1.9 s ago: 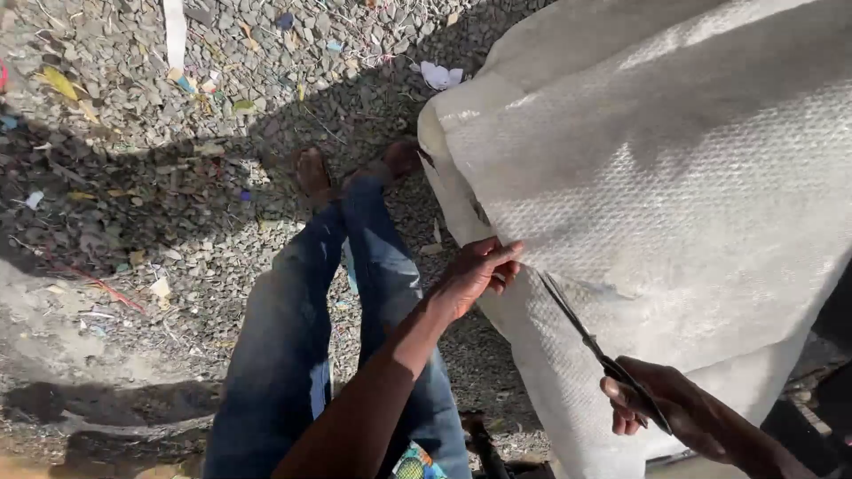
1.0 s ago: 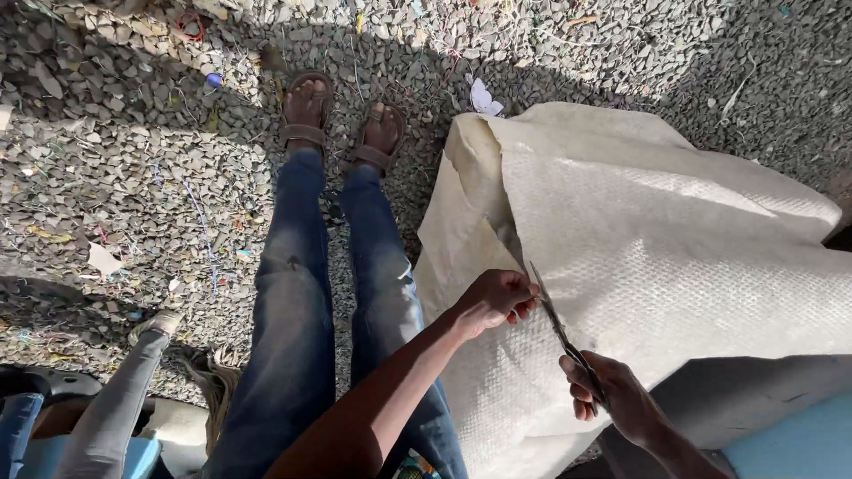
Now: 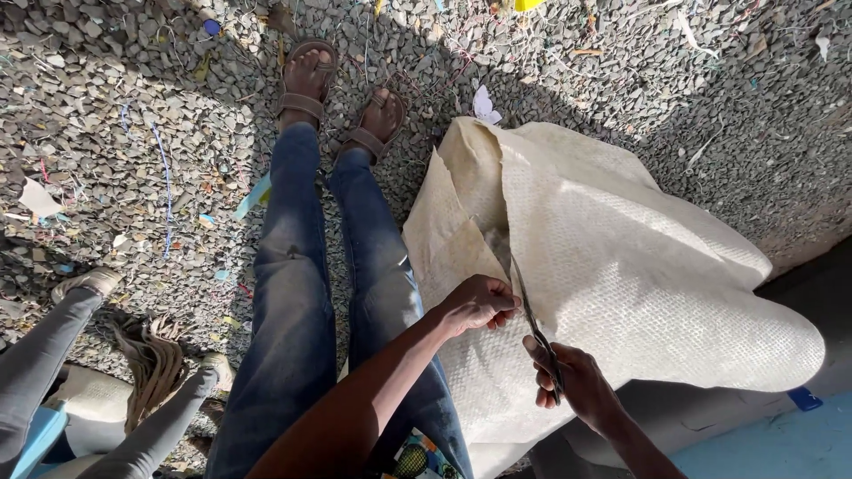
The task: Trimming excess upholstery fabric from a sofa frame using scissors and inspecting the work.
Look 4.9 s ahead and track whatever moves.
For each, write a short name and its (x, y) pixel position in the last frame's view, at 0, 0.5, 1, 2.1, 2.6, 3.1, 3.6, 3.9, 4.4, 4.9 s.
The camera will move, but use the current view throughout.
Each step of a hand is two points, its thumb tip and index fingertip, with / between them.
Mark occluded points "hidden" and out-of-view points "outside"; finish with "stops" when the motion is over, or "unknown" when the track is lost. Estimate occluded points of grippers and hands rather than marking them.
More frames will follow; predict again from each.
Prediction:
black-handled tailor's scissors: (535, 327) (540, 297) (557, 281) (611, 327) (593, 343) (577, 344) (559, 326) (537, 310) (614, 264) (577, 241)
cream textured upholstery fabric: (599, 282) (603, 273) (617, 262) (640, 246) (627, 267) (623, 278) (608, 268) (584, 254) (584, 254) (605, 265)
small cream fabric strip: hidden (520, 281) (527, 277) (431, 74) stops
small cream fabric strip: hidden hidden hidden hidden hidden hidden (539, 288) (512, 301) (417, 151) hidden
left hand: (522, 306)/(509, 312) (524, 291)/(514, 296) (529, 294)/(520, 300) (580, 275)/(567, 283) (560, 305)/(552, 310) (558, 316)/(547, 319) (537, 307)/(529, 309) (510, 316)/(501, 317) (489, 171)/(472, 180) (483, 162)/(462, 165)
right hand: (531, 343)/(541, 379) (534, 310)/(549, 349) (551, 287)/(561, 325) (631, 352)/(629, 377) (603, 372)/(615, 390) (584, 379)/(592, 398) (562, 358)/(564, 374) (537, 333)/(536, 356) (577, 284)/(573, 298) (547, 245)/(560, 261)

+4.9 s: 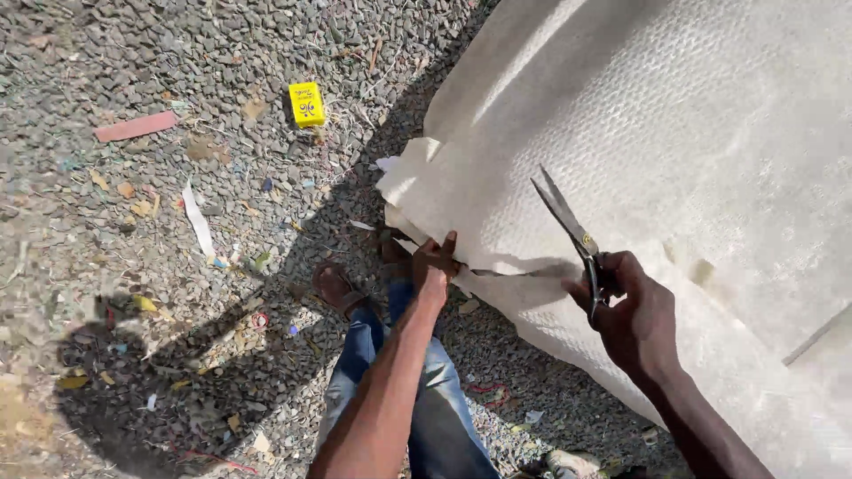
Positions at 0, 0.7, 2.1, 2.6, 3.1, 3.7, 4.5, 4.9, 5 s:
black-handled tailor's scissors: (586, 243) (605, 249) (705, 273) (676, 294) (654, 309) (719, 302) (725, 284) (540, 323) (413, 311)
cream textured upholstery fabric: (652, 186) (702, 222) (614, 179) (704, 95) (543, 193) stops
left hand: (454, 231)/(444, 256) (392, 209)/(381, 218) (600, 120)/(593, 109) outside outside (617, 117)/(646, 25) (602, 225)/(619, 215) (533, 221)/(576, 210) (522, 228)/(566, 214)
right hand: (563, 286)/(592, 277) (583, 289)/(604, 284) (676, 281)/(718, 293) unknown

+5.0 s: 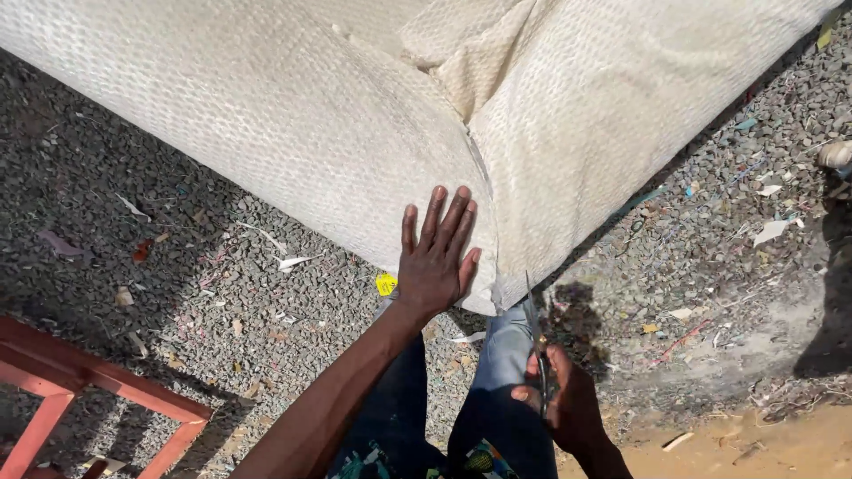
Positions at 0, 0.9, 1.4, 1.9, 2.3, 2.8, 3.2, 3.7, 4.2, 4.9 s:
black-handled tailor's scissors: (539, 343) (482, 335) (479, 318) (482, 312) (479, 312) (481, 304) (485, 295) (485, 304) (478, 290) (481, 282)
right hand: (521, 386)/(532, 358) (451, 366)/(478, 362) (441, 343)/(476, 343) (458, 342)/(474, 353) (437, 337)/(472, 350) (440, 330)/(472, 348) (444, 323)/(474, 343) (445, 335)/(483, 341) (450, 328)/(480, 332) (446, 317)/(475, 331)

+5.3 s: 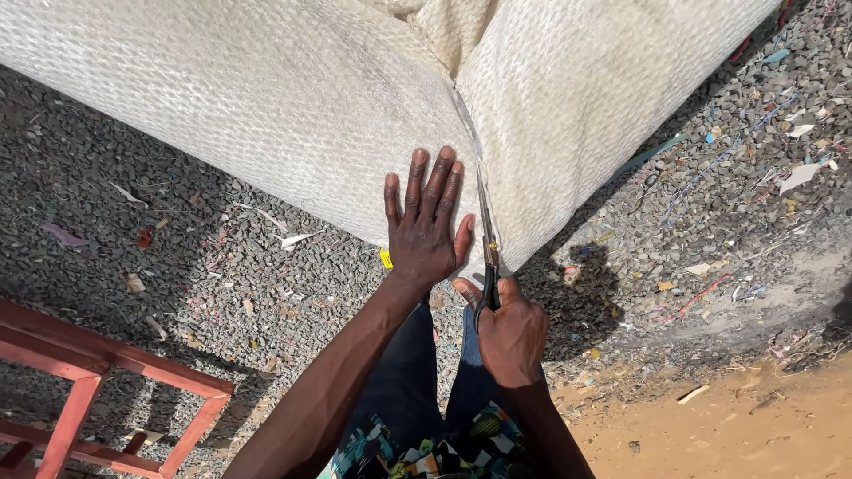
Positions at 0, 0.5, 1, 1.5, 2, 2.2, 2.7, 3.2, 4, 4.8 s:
black-handled tailor's scissors: (491, 247) (490, 243) (490, 227) (530, 235) (603, 247) (602, 245) (606, 229) outside outside (523, 85)
cream textured upholstery fabric: (437, 93) (437, 93) (437, 93) (437, 93) (430, 33) (437, 16) outside stops
left hand: (472, 211)/(461, 161) (471, 212)/(460, 162) (472, 209)/(462, 162) (475, 210)/(462, 160) (492, 188)/(480, 174) (483, 197)/(479, 193) (320, 306)/(263, 289) (414, 169)/(345, 126) (591, 205)/(530, 102) (418, 135)/(378, 60)
right hand: (468, 290)/(494, 300) (464, 286)/(484, 303) (470, 269)/(492, 287) (499, 279)/(498, 293) (577, 274)/(559, 279) (575, 273)/(564, 268) (578, 260)/(570, 253) (560, 61)/outside outside (518, 101)/(553, 84)

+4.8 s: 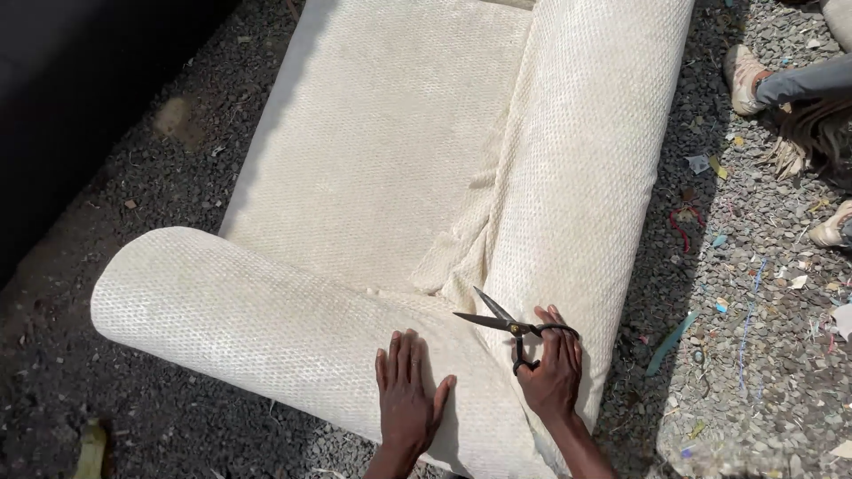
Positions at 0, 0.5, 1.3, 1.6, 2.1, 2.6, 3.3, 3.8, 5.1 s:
black-handled tailor's scissors: (515, 327) (507, 300) (561, 456) (540, 442) (576, 427) (583, 427) (591, 446) (588, 446) (571, 411)
cream textured upholstery fabric: (433, 253) (433, 253) (447, 301) (438, 305) (433, 322) (430, 307) (435, 314) (434, 315) (411, 295)
left hand: (455, 374)/(421, 334) (437, 356)/(409, 318) (515, 420)/(520, 409) (520, 417)/(521, 407) (504, 418)/(513, 410) (526, 411)/(520, 412) (528, 417)/(531, 415) (540, 444)/(539, 439) (501, 394)/(501, 395)
right hand: (516, 337)/(533, 324) (495, 313)/(519, 295) outside/(538, 475) (502, 462)/(516, 464) (540, 457)/(555, 457) (549, 452)/(561, 454) (548, 452)/(563, 457) (543, 450)/(559, 455) (520, 425)/(540, 427)

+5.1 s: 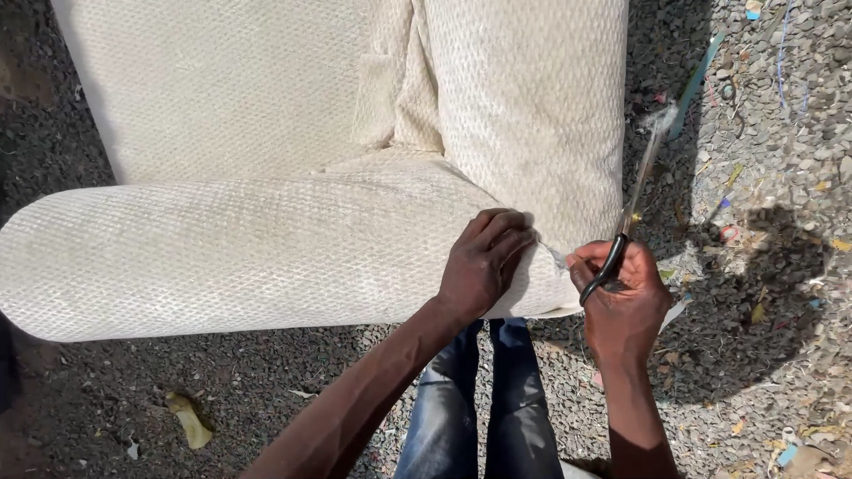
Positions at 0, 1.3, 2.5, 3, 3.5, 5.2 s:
black-handled tailor's scissors: (628, 221) (592, 192) (582, 211) (580, 210) (597, 221) hidden
cream textured upholstery fabric: (373, 173) (376, 174) (380, 175) (393, 181) (392, 183) (371, 178)
left hand: (532, 241)/(533, 241) (539, 246)/(537, 245) (532, 235)/(525, 242) (535, 234)/(526, 244) (520, 230)/(517, 225) (557, 263)/(563, 256)
right hand: (569, 263)/(594, 256) (554, 254)/(565, 244) (535, 257)/(562, 244) (538, 251)/(562, 248) (540, 257)/(567, 258) (536, 284)/(560, 267)

